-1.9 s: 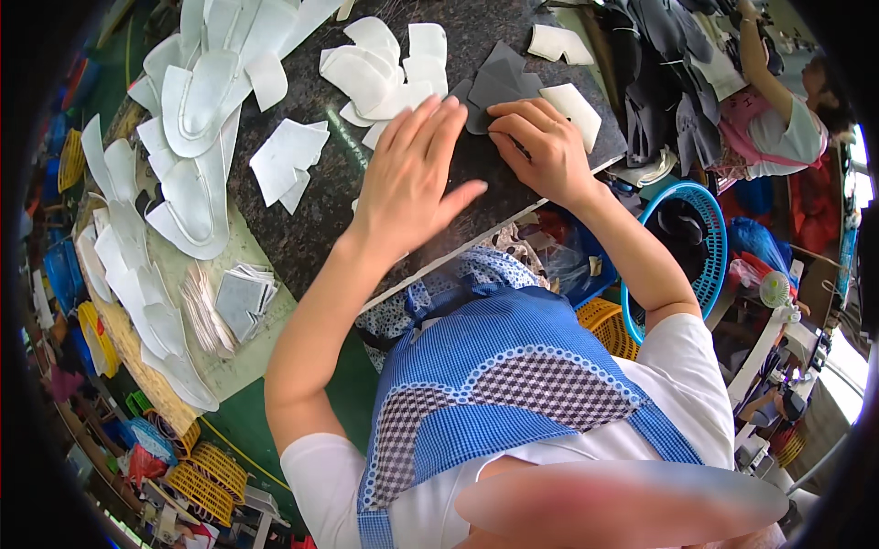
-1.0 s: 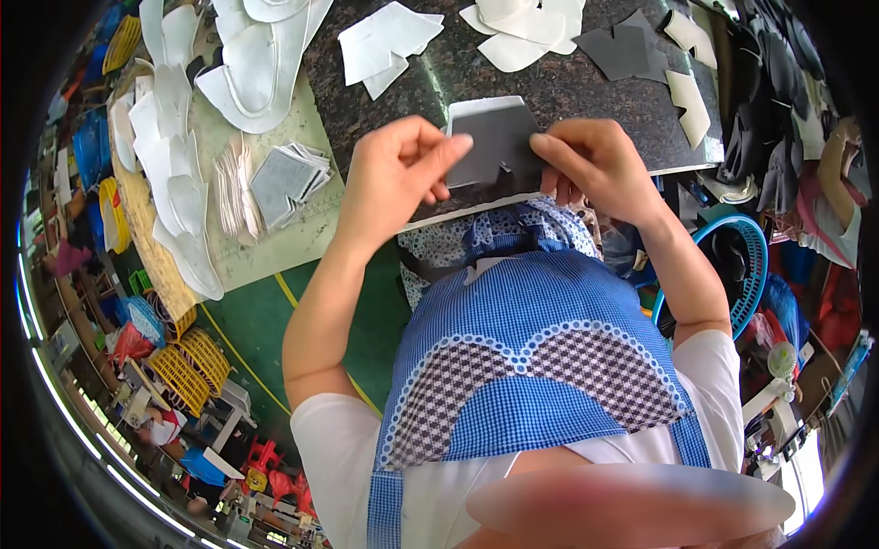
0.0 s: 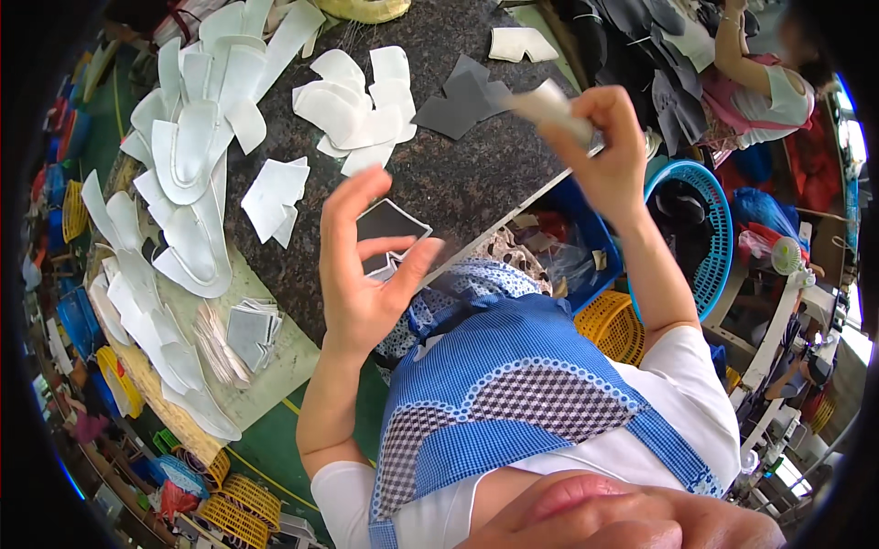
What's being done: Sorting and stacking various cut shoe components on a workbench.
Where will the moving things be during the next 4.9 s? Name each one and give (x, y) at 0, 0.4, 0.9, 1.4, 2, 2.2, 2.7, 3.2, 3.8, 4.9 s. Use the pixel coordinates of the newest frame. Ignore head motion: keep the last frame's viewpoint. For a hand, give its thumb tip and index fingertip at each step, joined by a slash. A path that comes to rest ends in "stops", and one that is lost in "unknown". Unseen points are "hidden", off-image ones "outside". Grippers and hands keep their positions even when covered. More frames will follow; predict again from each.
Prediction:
cream notched piece: (552, 110) (448, 268) (461, 316) (417, 314) (381, 232) (375, 235) (370, 241) (370, 241) hidden hidden
white notched fabric piece: (273, 194) (273, 194) (273, 194) (273, 194) (273, 194) (273, 194) (276, 191) (260, 208) (355, 215) (391, 241)
dark gray notched piece: (455, 107) (455, 107) (455, 107) (455, 107) (455, 107) (455, 107) hidden hidden hidden (432, 141)
left hand: (428, 236)/(403, 192) (450, 257)/(446, 254) (456, 317)/(447, 296) (396, 320)/(380, 315) (374, 247)/(353, 229) (356, 251)/(312, 229) (344, 243)/(307, 226) (333, 237)/(304, 228) (326, 250)/(307, 241) (440, 167)/(404, 132)
right hand: (539, 144)/(559, 112) (466, 244)/(460, 246) (464, 282)/(467, 295) (496, 281)/(503, 263) (404, 227)/(442, 227) (409, 209)/(445, 188) (301, 176)/(299, 166) (279, 177)/(274, 159) (387, 201)/(368, 198) (473, 149)/(474, 84)

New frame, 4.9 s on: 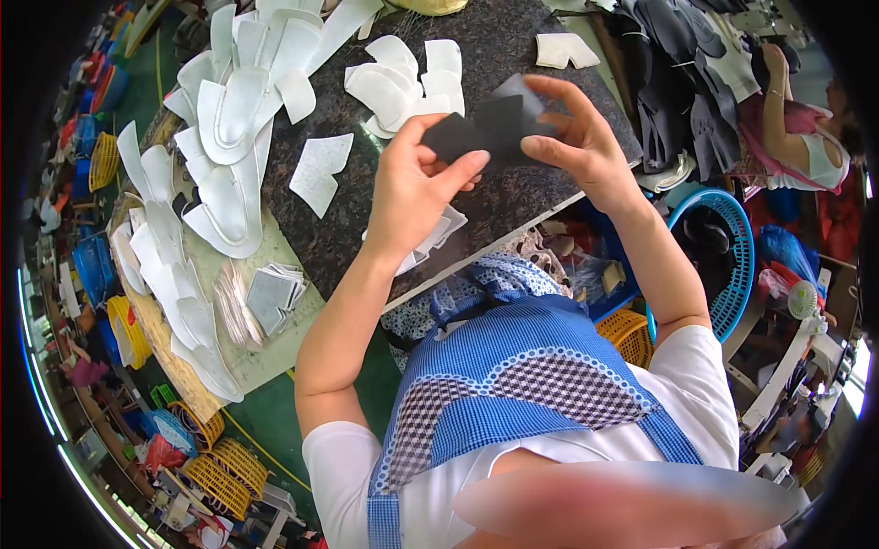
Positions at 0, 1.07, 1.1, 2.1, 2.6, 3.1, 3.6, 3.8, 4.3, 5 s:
dark gray notched piece: (483, 133) (436, 292) (439, 298) (404, 228) stops
cream notched piece: (564, 49) (564, 49) (564, 49) (570, 50) (567, 78) (564, 75) (441, 212) (436, 241) (472, 310) (435, 321)
left hand: (488, 159)/(457, 122) (429, 303)/(432, 289) (431, 305)/(433, 294) (343, 255)/(345, 248) (367, 236)/(371, 229) (384, 239)/(384, 231) (414, 220)/(413, 209) (419, 238)/(414, 233) (473, 298)/(467, 235) (407, 327)/(398, 329)
right hand: (521, 146)/(529, 86) (464, 289)/(467, 238) (469, 295)/(476, 256) (570, 58)/(574, 30) (574, 73)/(590, 55) (579, 75)/(593, 75) (472, 223)/(463, 199) (440, 234)/(436, 241) (483, 291)/(491, 306) (546, 269)/(562, 262)

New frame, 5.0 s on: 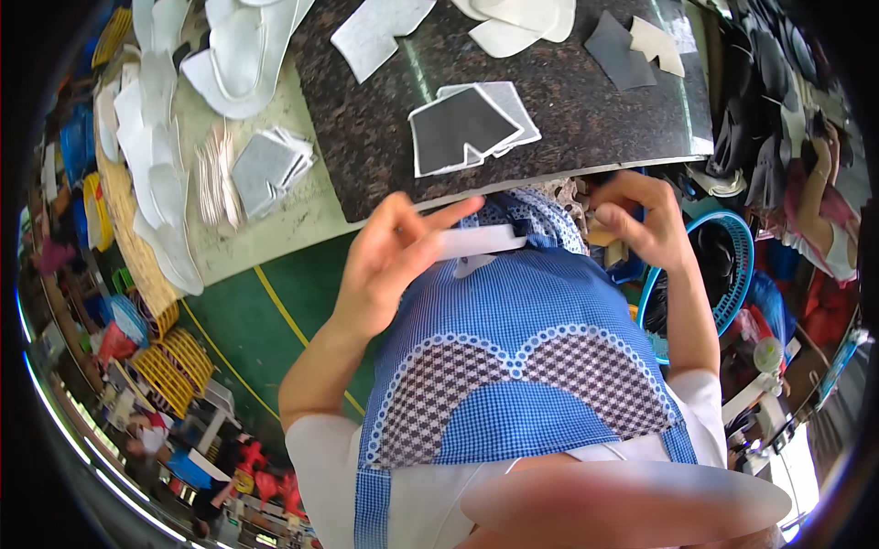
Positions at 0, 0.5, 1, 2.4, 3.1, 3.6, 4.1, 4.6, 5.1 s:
cream notched piece: (475, 242) (464, 126) (466, 128) hidden hidden hidden hidden hidden hidden
dark gray notched piece: (617, 54) (617, 54) (617, 54) (502, 202) (474, 122) (483, 122) stops
cream notched piece: (657, 44) (657, 44) (657, 44) (657, 44) (657, 44) (641, 32) (530, 138) (562, 224) (470, 249)
left hand: (440, 239)/(424, 240) (443, 137)/(425, 121) (388, 73)/(346, 61) (476, 208)/(477, 210) (435, 135)/(400, 141) (509, 92)/(485, 53) (537, 134)/(521, 121) (556, 220)/(563, 163) (451, 271)/(431, 265)
right hand: (592, 221)/(604, 220) (495, 121)/(531, 141) (460, 43)/(494, 32) (560, 212)/(557, 175) (534, 107)/(570, 111) (635, 63)/(659, 53) (556, 126)/(546, 127) (567, 196)/(565, 216) (640, 209)/(656, 218)

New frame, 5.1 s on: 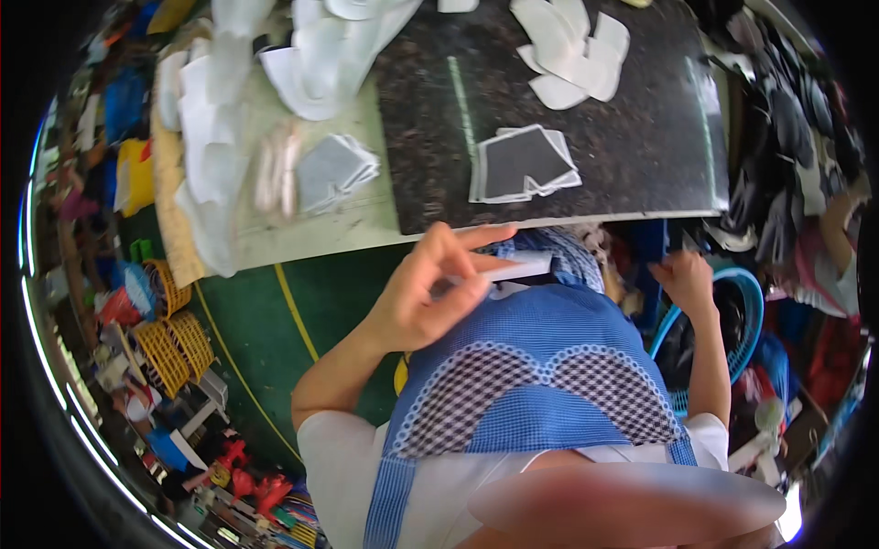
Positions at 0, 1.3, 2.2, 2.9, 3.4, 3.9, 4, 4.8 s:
cream notched piece: (514, 268) (533, 171) hidden hidden hidden hidden hidden hidden
stack of gray notched pieces: (335, 172) (335, 172) (347, 193) (420, 152) (425, 130) (413, 113) (415, 108) (550, 125)
left hand: (494, 286)/(478, 278) (526, 194)/(519, 149) (373, 212)/(315, 156) (436, 177)/(394, 117) (428, 161)/(396, 99) (422, 142)/(391, 102) (425, 139)/(395, 98) (552, 157)/(535, 115)
right hand: (657, 262)/(671, 271) (557, 180)/(553, 144) (386, 203)/(362, 158) (443, 173)/(422, 103) (680, 112)/(677, 100) outside outside (579, 256)/(559, 174)

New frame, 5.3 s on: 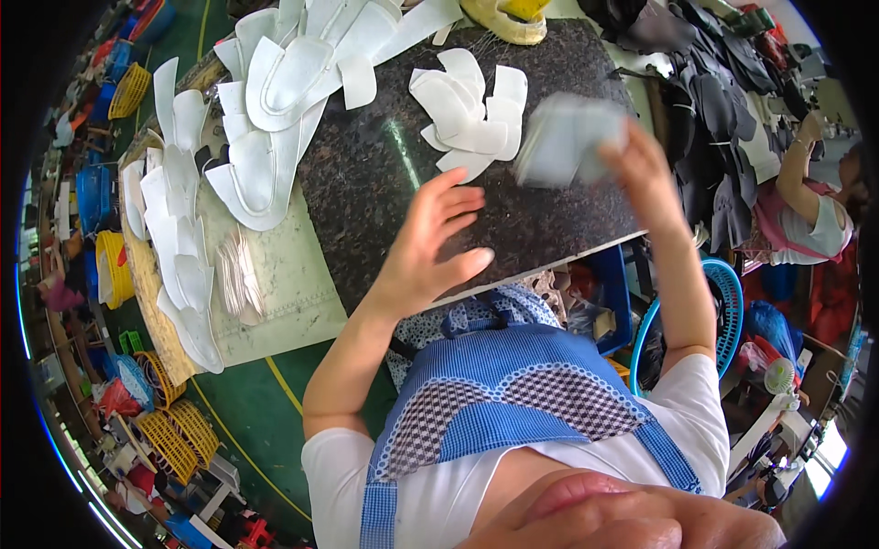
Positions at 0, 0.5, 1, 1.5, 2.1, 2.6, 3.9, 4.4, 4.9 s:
stack of long white pieces: (236, 276) (236, 276) (240, 272) (205, 275) (347, 184) stops
stack of long off-white pieces: hidden hidden hidden (226, 310) (226, 310) (248, 280) (511, 168) stops
left hand: (487, 257)/(466, 184) (421, 244)/(417, 224) (257, 290)/(224, 276) (208, 294)/(205, 282) (308, 273)/(284, 261) (287, 277)/(272, 266) (404, 255)/(401, 244) (337, 196)/(323, 157) (319, 193)/(300, 178)
right hand: (609, 138)/(594, 114) outside (610, 55)/(598, 47) (315, 271)/(299, 239) (356, 165)/(354, 147) (288, 261)/(275, 254) (553, 189)/(564, 162) (518, 188)/(523, 176) (520, 186)/(524, 176)

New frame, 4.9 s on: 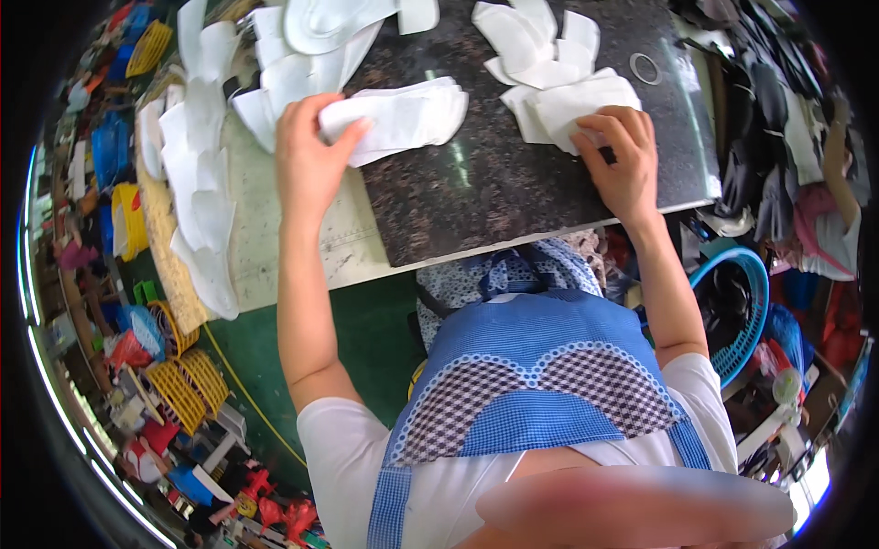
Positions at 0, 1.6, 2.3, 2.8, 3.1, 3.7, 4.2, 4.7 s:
stack of long white pieces: (396, 118) (396, 116) (395, 128) (404, 112) (387, 125) (417, 103) stops
small bunch of rounded white pieces: hidden hidden (389, 92) (435, 38) (430, 54) (667, 77) stops
single long off-white piece: hidden hidden hidden hidden hidden hidden (523, 129) (477, 191)
single long white piece: hidden hidden hidden hidden hidden hidden (394, 91) (296, 124)
left hand: (362, 123)/(342, 106) (417, 162)/(412, 147) (394, 171)/(387, 145) (405, 142)/(396, 126) (438, 114)/(426, 101) (439, 130)/(420, 115) (391, 108)/(383, 107) (281, 139)/(284, 117)
right hand: (583, 136)/(589, 125) (578, 132)/(569, 106) (416, 94)/(418, 82) (480, 32)/(457, 44) (483, 64)/(461, 68) (655, 121)/(663, 99) (564, 150)/(568, 140) (501, 196)/(494, 184)

